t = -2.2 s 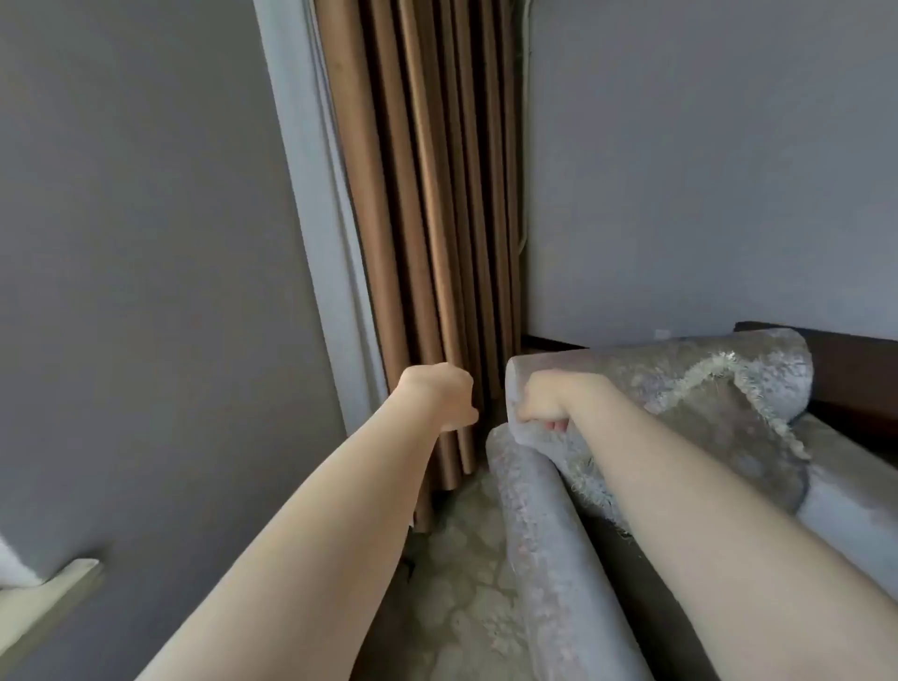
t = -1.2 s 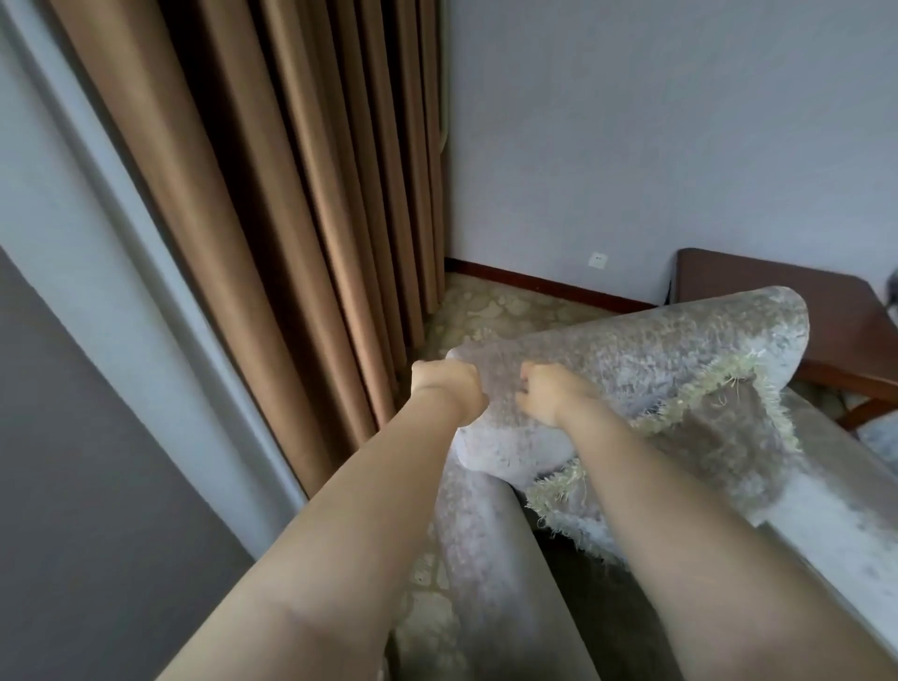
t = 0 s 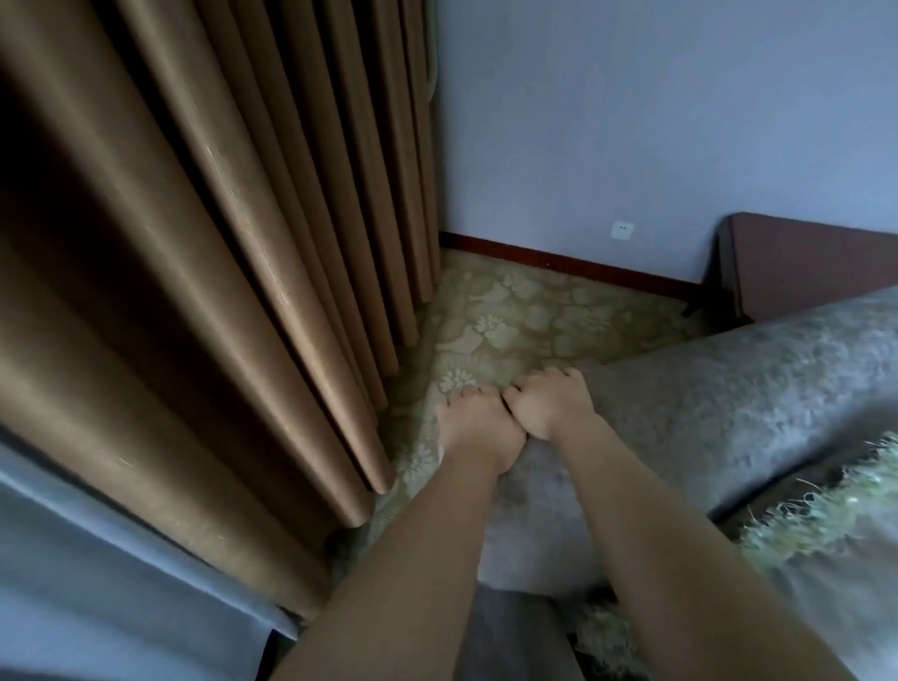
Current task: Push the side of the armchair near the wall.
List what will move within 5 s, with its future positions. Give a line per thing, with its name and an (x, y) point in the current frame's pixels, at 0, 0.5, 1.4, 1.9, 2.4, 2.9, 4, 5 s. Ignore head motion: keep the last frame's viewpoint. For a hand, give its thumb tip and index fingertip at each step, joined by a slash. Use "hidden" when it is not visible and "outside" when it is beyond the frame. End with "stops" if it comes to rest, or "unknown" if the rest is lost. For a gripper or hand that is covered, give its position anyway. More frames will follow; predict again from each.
grey velvet armchair: (702, 513) (703, 523) (690, 545) (681, 526) (656, 560) (656, 582) (637, 581) (612, 626)
left hand: (506, 404)/(489, 399) (486, 436)/(464, 426) (456, 412)/(456, 432) (457, 428)/(451, 441) (383, 514)/(390, 524) (378, 503)/(376, 521) (331, 582)/(341, 582) (276, 652)/(281, 650)
right hand: (505, 383)/(510, 400) (489, 410)/(498, 420) (468, 395)/(478, 417) (473, 413)/(480, 423) (400, 495)/(418, 496) (380, 502)/(415, 520) (349, 559)/(374, 542) (315, 608)/(346, 617)

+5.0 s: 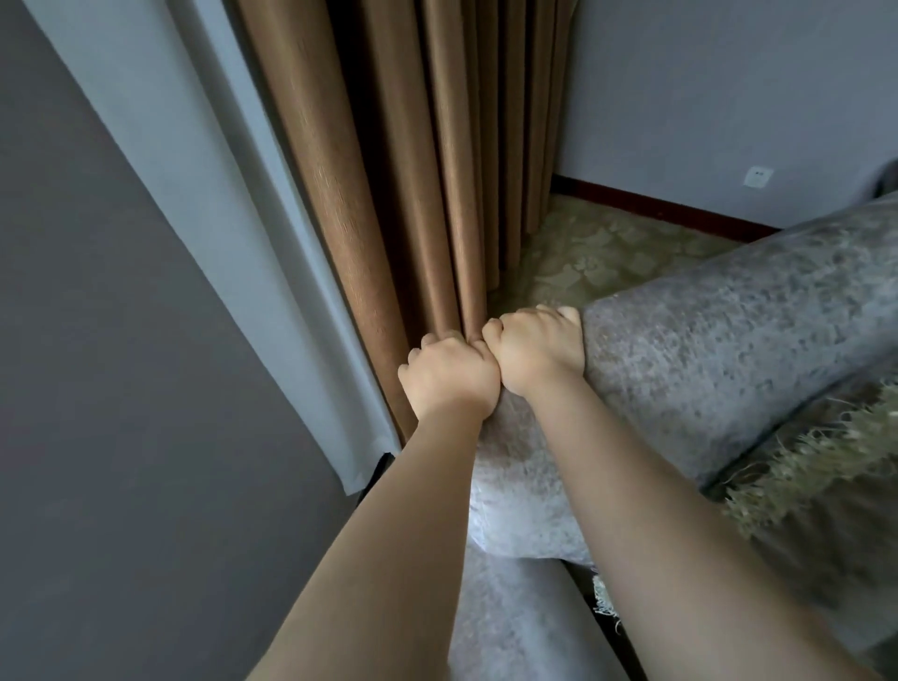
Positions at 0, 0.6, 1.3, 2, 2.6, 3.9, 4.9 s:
grey velvet armchair: (702, 470) (721, 484) (730, 587) (724, 596) (751, 616) outside outside
left hand: (469, 329)/(460, 350) (468, 334)/(473, 366) (428, 410)/(432, 451) (434, 400)/(435, 453) (409, 452)/(418, 489) (363, 567)/(376, 596) outside
right hand: (494, 313)/(505, 343) (486, 320)/(501, 346) (452, 386)/(475, 414) (451, 379)/(476, 407) (439, 422)/(446, 423) (391, 524)/(423, 544) outside

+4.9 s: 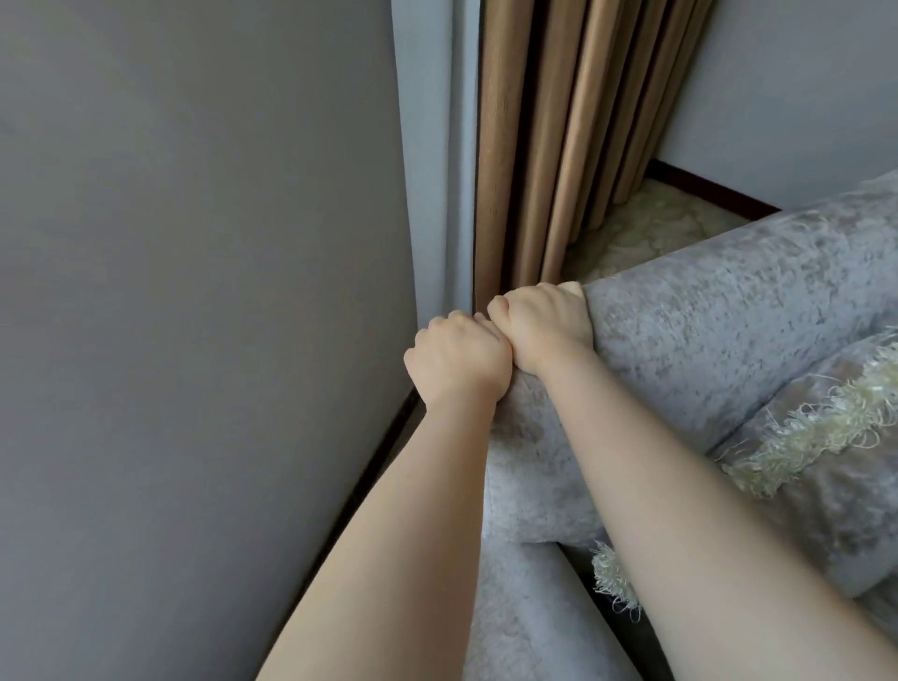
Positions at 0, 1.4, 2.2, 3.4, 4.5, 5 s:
grey velvet armchair: (709, 449) (755, 558) (745, 551) outside outside outside
left hand: (473, 312)/(468, 338) (438, 396)/(432, 415) (428, 394)/(432, 427) (368, 623)/outside (358, 677)/outside outside
right hand: (494, 293)/(510, 328) (465, 373)/(469, 380) (459, 368)/(475, 400) (414, 552)/(436, 564) (397, 605)/(416, 561) outside

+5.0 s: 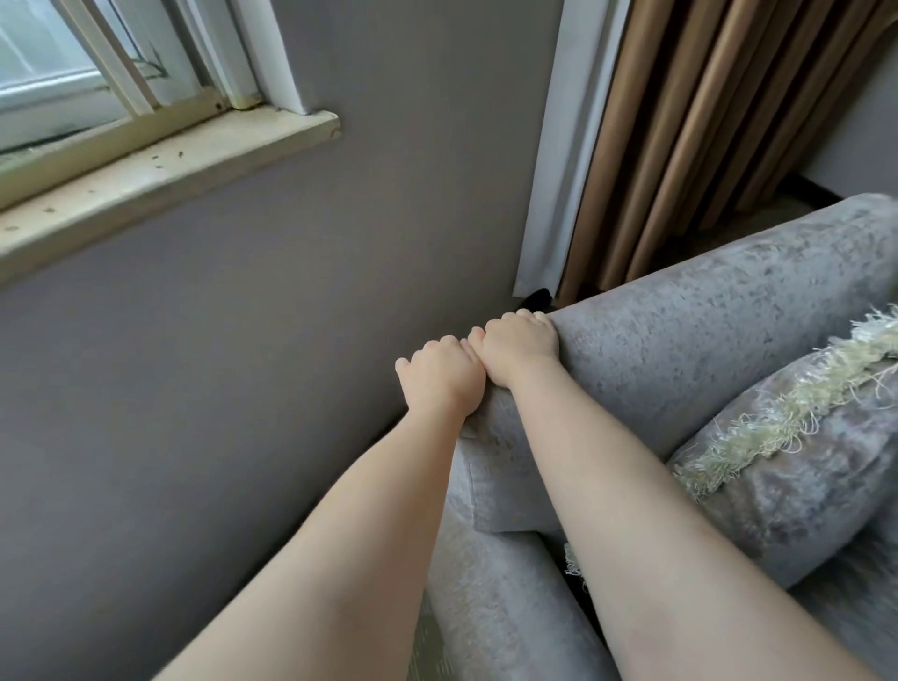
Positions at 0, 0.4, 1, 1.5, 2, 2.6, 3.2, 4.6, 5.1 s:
grey velvet armchair: (688, 463) (650, 432) (672, 472) (696, 506) (674, 551) (622, 495) (643, 535) (687, 672) (671, 662)
left hand: (457, 338)/(457, 367) (451, 335)/(450, 356) (453, 341)/(453, 367) (442, 371)/(444, 401) (416, 422)/(418, 450) (419, 416)/(422, 441) (413, 414)/(417, 444) (379, 529)/(384, 564) (380, 516)/(386, 544)
right hand: (479, 323)/(492, 336) (469, 322)/(483, 341) (472, 329)/(476, 340) (470, 360)/(469, 363) (433, 407)/(449, 415) (449, 399)/(456, 421) (448, 393)/(456, 413) (422, 494)/(432, 509) (414, 484)/(428, 499)

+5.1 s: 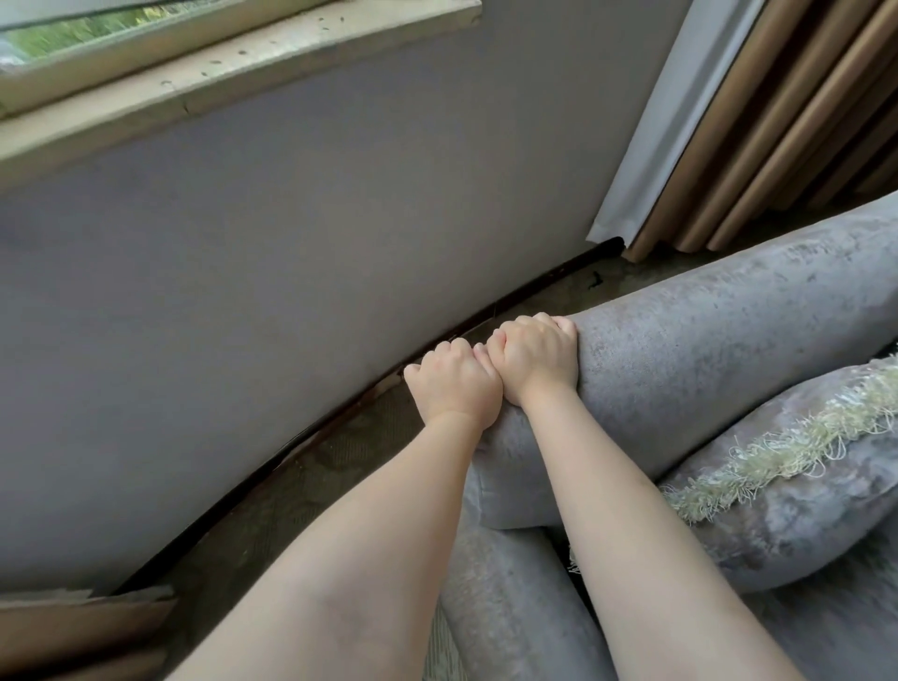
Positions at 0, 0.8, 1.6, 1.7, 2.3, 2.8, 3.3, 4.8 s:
grey velvet armchair: (688, 484) (703, 457) (677, 494) (673, 503) (673, 508) (668, 514) (683, 535) (638, 543)
left hand: (471, 343)/(470, 367) (468, 375)/(463, 393) (427, 450)/(425, 469) (424, 444)/(424, 465) (427, 436)/(426, 454) (430, 455)/(425, 460) (417, 516)/(415, 536) (356, 553)/(362, 557)
right hand: (501, 328)/(506, 348) (497, 356)/(504, 356) (458, 425)/(469, 425) (457, 418)/(469, 427) (454, 413)/(467, 419) (468, 426)/(472, 417) (461, 476)/(469, 476) (404, 505)/(415, 493)

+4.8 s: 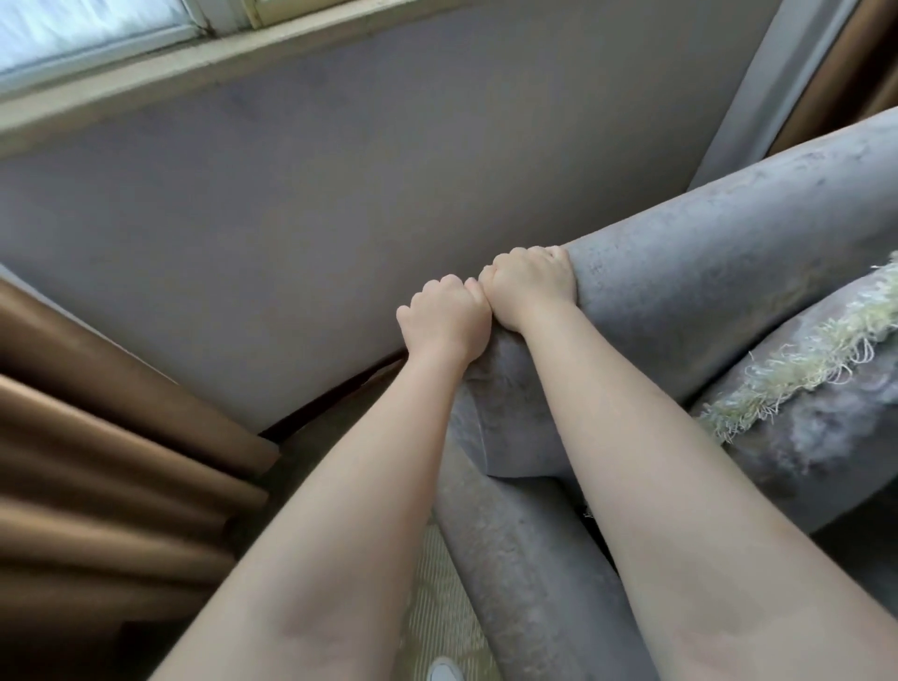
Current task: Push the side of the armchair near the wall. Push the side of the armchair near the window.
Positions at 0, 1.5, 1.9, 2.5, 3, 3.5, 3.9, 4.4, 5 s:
grey velvet armchair: (695, 435) (669, 386) (624, 386) (723, 589) (723, 589) (723, 589) (723, 589) (723, 589) (888, 160)
left hand: (459, 283)/(459, 307) (413, 297)/(402, 318) (416, 297)/(389, 308) (500, 231)/(532, 208) (639, 206)/(676, 180) (672, 186)/(733, 169) (801, 129)/(857, 119) (850, 122)/outside (843, 124)/(895, 163)
right hand: (495, 261)/(501, 277) (433, 288)/(448, 297) (437, 278)/(443, 294) (516, 255)/(591, 248) (545, 239)/(622, 227) (591, 216)/(653, 232) (741, 168)/(786, 192) (858, 119)/(877, 145) (882, 122)/(862, 155)

